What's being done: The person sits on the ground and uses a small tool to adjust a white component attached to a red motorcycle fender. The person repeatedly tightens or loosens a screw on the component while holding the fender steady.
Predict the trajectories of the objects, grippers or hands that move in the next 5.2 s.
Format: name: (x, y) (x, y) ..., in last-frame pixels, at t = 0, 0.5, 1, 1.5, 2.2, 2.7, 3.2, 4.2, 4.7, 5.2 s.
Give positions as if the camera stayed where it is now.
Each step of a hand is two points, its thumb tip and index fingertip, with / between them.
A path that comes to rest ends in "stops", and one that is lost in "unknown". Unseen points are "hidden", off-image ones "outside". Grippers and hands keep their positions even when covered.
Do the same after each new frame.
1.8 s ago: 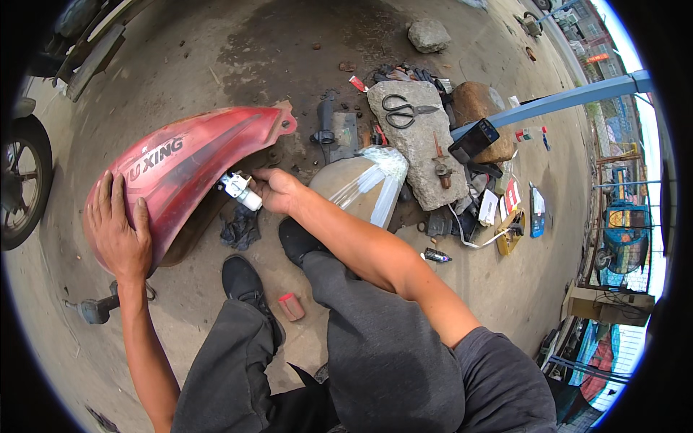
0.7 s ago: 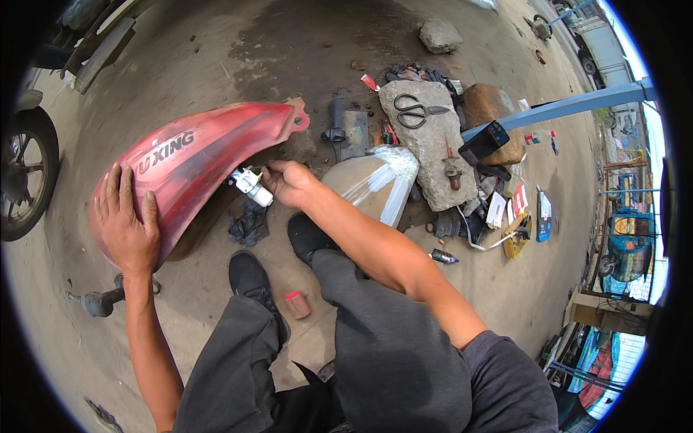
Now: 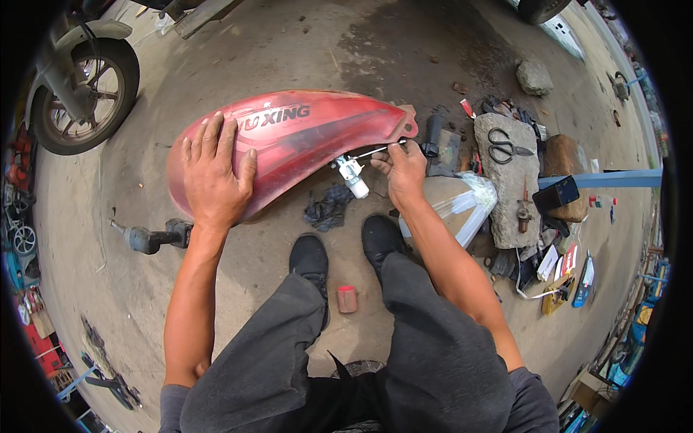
small silver wrench: (377, 150) (368, 159) (375, 152) (371, 157) (364, 163) (375, 151) (369, 158) (379, 152) (374, 153) (369, 155)
right hand: (392, 141)/(389, 138) (381, 155)/(375, 153) (388, 143)/(383, 140) (387, 149)/(381, 148) (374, 156)/(368, 155) (392, 144)/(387, 141) (385, 154)/(380, 152) (394, 144)/(396, 139) (388, 146)/(383, 144) (382, 150)/(377, 148)

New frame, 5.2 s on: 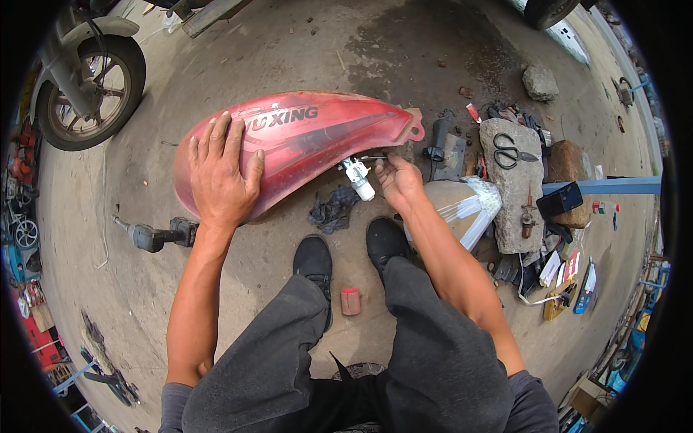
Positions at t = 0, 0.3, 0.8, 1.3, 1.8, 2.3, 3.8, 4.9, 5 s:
right hand: (389, 153)/(384, 152) (398, 148)/(394, 145) (386, 158)/(380, 156) (394, 148)/(389, 146) (385, 156)/(379, 154) (394, 147)/(388, 144) (394, 147)/(387, 145) (402, 145)/(395, 143) (404, 144)/(396, 142)

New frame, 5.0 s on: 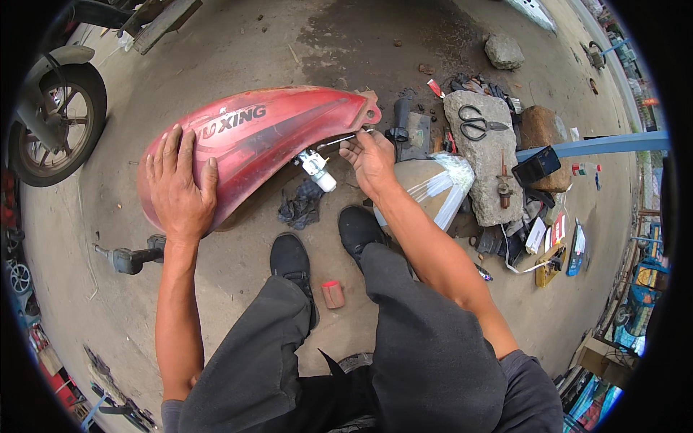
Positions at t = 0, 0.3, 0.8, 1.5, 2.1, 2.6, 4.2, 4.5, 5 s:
right hand: (362, 129)/(354, 128) (359, 130)/(353, 130) (350, 136)/(344, 137) (360, 133)/(352, 134) (349, 143)/(342, 142) (355, 131)/(347, 132) stops

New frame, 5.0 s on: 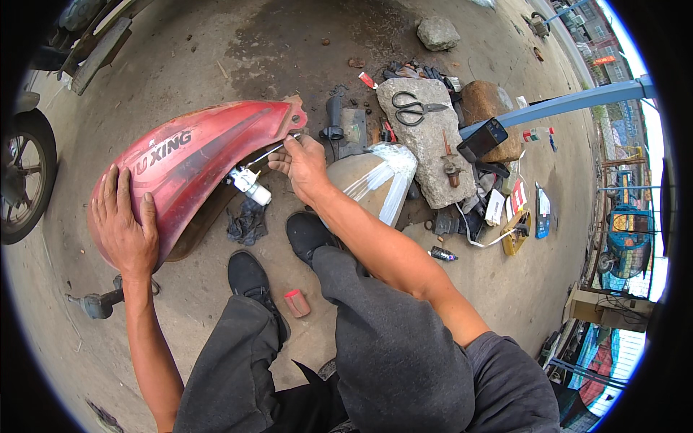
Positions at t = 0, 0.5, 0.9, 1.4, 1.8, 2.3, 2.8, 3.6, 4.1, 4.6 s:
small silver wrench: (271, 152) (278, 149) (272, 153) (263, 168) (265, 161) (267, 154) (258, 166) (269, 153) (259, 165) (267, 153)
right hand: (288, 136)/(279, 136) (296, 134)/(287, 137) (288, 138)/(280, 139) (270, 158)/(263, 158) (280, 149)/(275, 152) (282, 138)/(274, 139) (267, 156)/(260, 158) (282, 140)/(275, 140) (269, 159)/(262, 159) (282, 139)/(274, 139)

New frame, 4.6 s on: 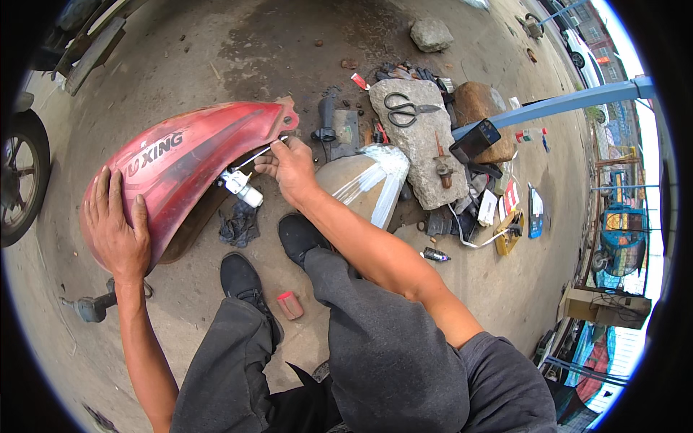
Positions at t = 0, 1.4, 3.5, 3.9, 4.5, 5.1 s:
small silver wrench: (260, 154) (251, 170) (257, 156) (254, 165) (260, 155) (256, 162)
right hand: (275, 140)/(267, 140) (256, 162)/(249, 163) (271, 143)/(263, 144) (265, 158)/(257, 159) (273, 141)/(265, 142) (269, 152)/(262, 153)

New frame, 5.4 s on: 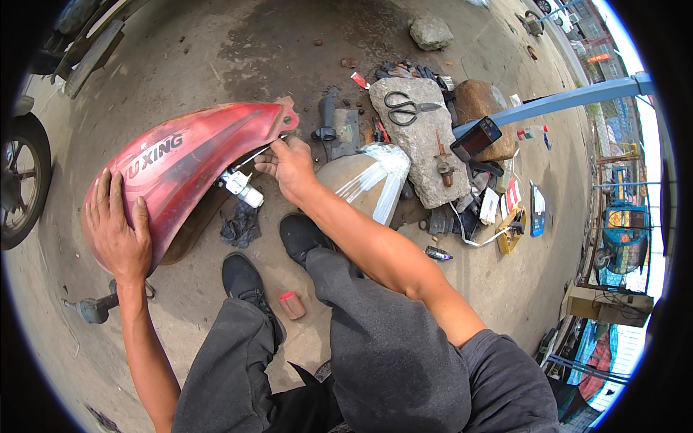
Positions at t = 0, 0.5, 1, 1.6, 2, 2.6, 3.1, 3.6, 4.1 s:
small silver wrench: (258, 155) (251, 170) (259, 155) (253, 167) (258, 154) (250, 170) (260, 154) (252, 165) (353, 176)
right hand: (272, 137)/(265, 140) (256, 164)/(248, 165) (273, 140)/(267, 142) (262, 159)/(255, 160) (272, 138)/(266, 140) (256, 163)/(249, 164) (273, 140)/(265, 141) (260, 159)/(254, 161) (348, 138)/(346, 146)

